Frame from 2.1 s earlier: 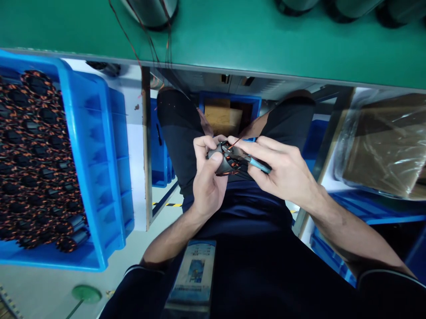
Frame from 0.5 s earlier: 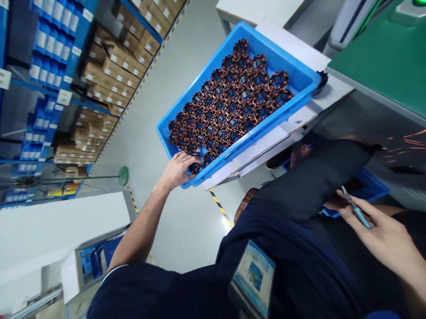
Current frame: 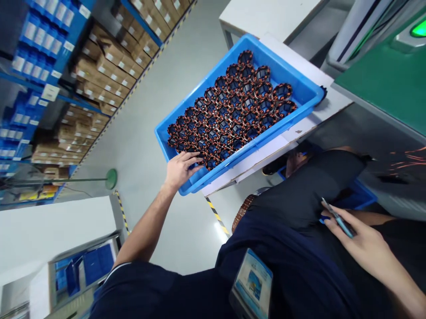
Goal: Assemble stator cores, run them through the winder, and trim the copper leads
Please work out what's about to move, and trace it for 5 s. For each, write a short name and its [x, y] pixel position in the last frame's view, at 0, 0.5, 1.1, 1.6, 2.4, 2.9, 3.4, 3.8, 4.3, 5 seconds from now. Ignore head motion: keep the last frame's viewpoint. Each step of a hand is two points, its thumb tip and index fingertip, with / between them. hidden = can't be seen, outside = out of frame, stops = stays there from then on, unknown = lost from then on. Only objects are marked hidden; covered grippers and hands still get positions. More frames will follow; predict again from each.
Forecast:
copper-wound stator: outside outside outside outside outside outside [358, 200] [334, 188] [342, 184] outside
blue-handled wire cutters: [337, 218] [342, 222] hidden outside outside outside [379, 221] [340, 205] [350, 202] outside
left hand: [203, 165]/[202, 162] outside outside outside unknown
right hand: [326, 220]/[324, 208] [333, 224]/[327, 206] outside outside outside outside [381, 214]/[361, 225] [335, 191]/[329, 198] [346, 187]/[338, 192] outside/[424, 276]

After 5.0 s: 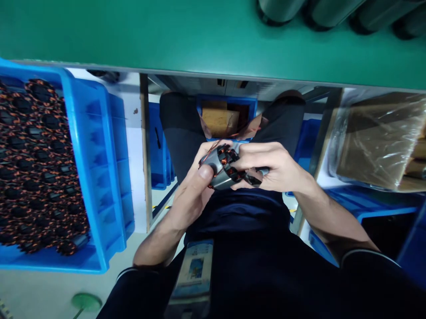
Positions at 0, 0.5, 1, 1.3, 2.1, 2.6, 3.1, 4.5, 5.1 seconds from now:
copper-wound stator: [220, 166] [212, 169] [214, 168] [214, 165] [215, 161] [216, 162] [219, 157] [208, 158] [149, 202]
blue-handled wire cutters: [255, 175] [261, 176] [258, 180] [257, 174] [251, 163] [253, 169] [251, 159] [250, 161] [216, 197]
left hand: [205, 165]/[228, 145] [203, 167]/[221, 149] [215, 173]/[225, 150] [211, 168]/[221, 148] [206, 158]/[212, 142] [220, 165]/[218, 144] [220, 159]/[216, 147] [222, 163]/[209, 150] [201, 216]/[127, 172]
right hand: [231, 187]/[228, 176] [256, 176]/[231, 157] [252, 178]/[226, 163] [253, 172]/[228, 154] [248, 165]/[225, 144] [247, 168]/[223, 154] [250, 161]/[227, 143] [228, 179]/[228, 167] [181, 213]/[211, 205]

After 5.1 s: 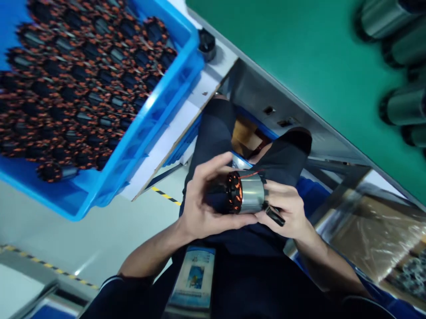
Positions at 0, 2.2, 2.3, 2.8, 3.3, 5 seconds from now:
copper-wound stator: [244, 192] [54, 192] [54, 192] hidden hidden hidden
blue-handled wire cutters: [274, 214] outside outside outside stops
right hand: [248, 214]/[262, 219] outside outside outside outside unknown

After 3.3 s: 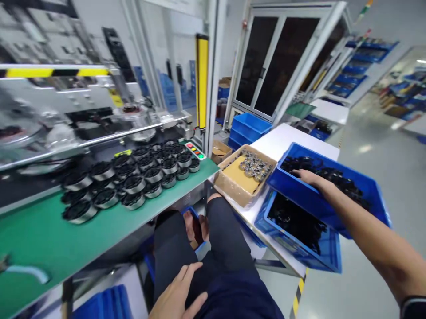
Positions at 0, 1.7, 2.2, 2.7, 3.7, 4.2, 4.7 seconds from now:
steel stator core: hidden [225, 243] [189, 279] [186, 238] [188, 232] [190, 234] [192, 237]
steel stator core: hidden [221, 266] [184, 248] [200, 257] [197, 250] [197, 254] [197, 257]
black plastic end cap: hidden hidden [256, 216] [196, 227] [198, 227] [197, 229] [200, 231]
black plastic end cap: hidden hidden [264, 217] [217, 237] [214, 235] [214, 239] [216, 239]
left hand: [198, 290]/[202, 265] [218, 237]/[231, 243] [173, 249]/[189, 231] [197, 246]/[192, 222] [186, 238]/[193, 222] unknown

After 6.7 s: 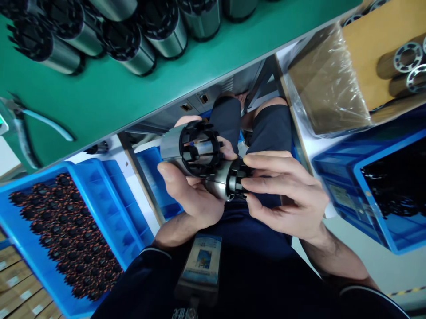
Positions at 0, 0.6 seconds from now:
steel stator core: [180, 149] [187, 153]
black plastic end cap: [200, 148] [211, 154]
left hand: [130, 174]/[204, 142] [147, 167]/[210, 135]
right hand: [244, 194]/[239, 185] [234, 206]/[248, 174]

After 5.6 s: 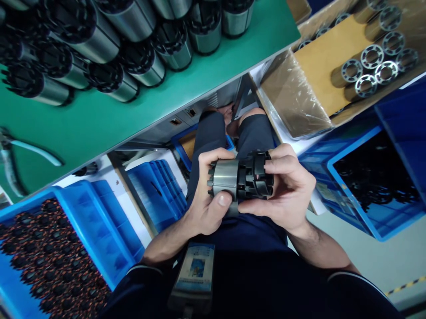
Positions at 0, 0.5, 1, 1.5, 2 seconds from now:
steel stator core: [226, 179] [223, 179] [204, 142] [182, 156] [173, 163]
steel stator core: [231, 209] [223, 193] [216, 179] [217, 182] [207, 186]
black plastic end cap: [246, 180] [243, 182] [215, 139] [194, 155] [181, 162]
black plastic end cap: [263, 175] [251, 166] [237, 173] [255, 184] [227, 186]
left hand: [228, 193]/[232, 157] [228, 201]/[232, 158] [180, 135]/[222, 158] [156, 163]/[195, 154] [152, 167]/[185, 148]
right hand: [234, 210]/[252, 167] [220, 200]/[242, 172] [239, 190]/[243, 181] [240, 213]/[259, 186] [224, 206]/[229, 175]

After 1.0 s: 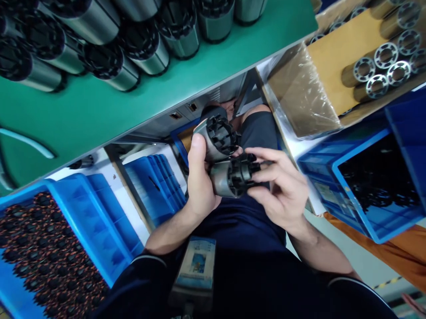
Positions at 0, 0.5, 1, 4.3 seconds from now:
steel stator core: [212, 138] [189, 153] [182, 162] hidden
steel stator core: [223, 179] [226, 183] [217, 187] hidden
black plastic end cap: [224, 136] [201, 153] [190, 160] hidden
black plastic end cap: [245, 173] [266, 185] [235, 186] hidden
left hand: [187, 130]/[229, 156] [161, 160]/[202, 151] [160, 165]/[193, 144] [337, 91]/[351, 56]
right hand: [247, 191]/[250, 181] [249, 215]/[272, 189] [230, 207]/[239, 175] outside

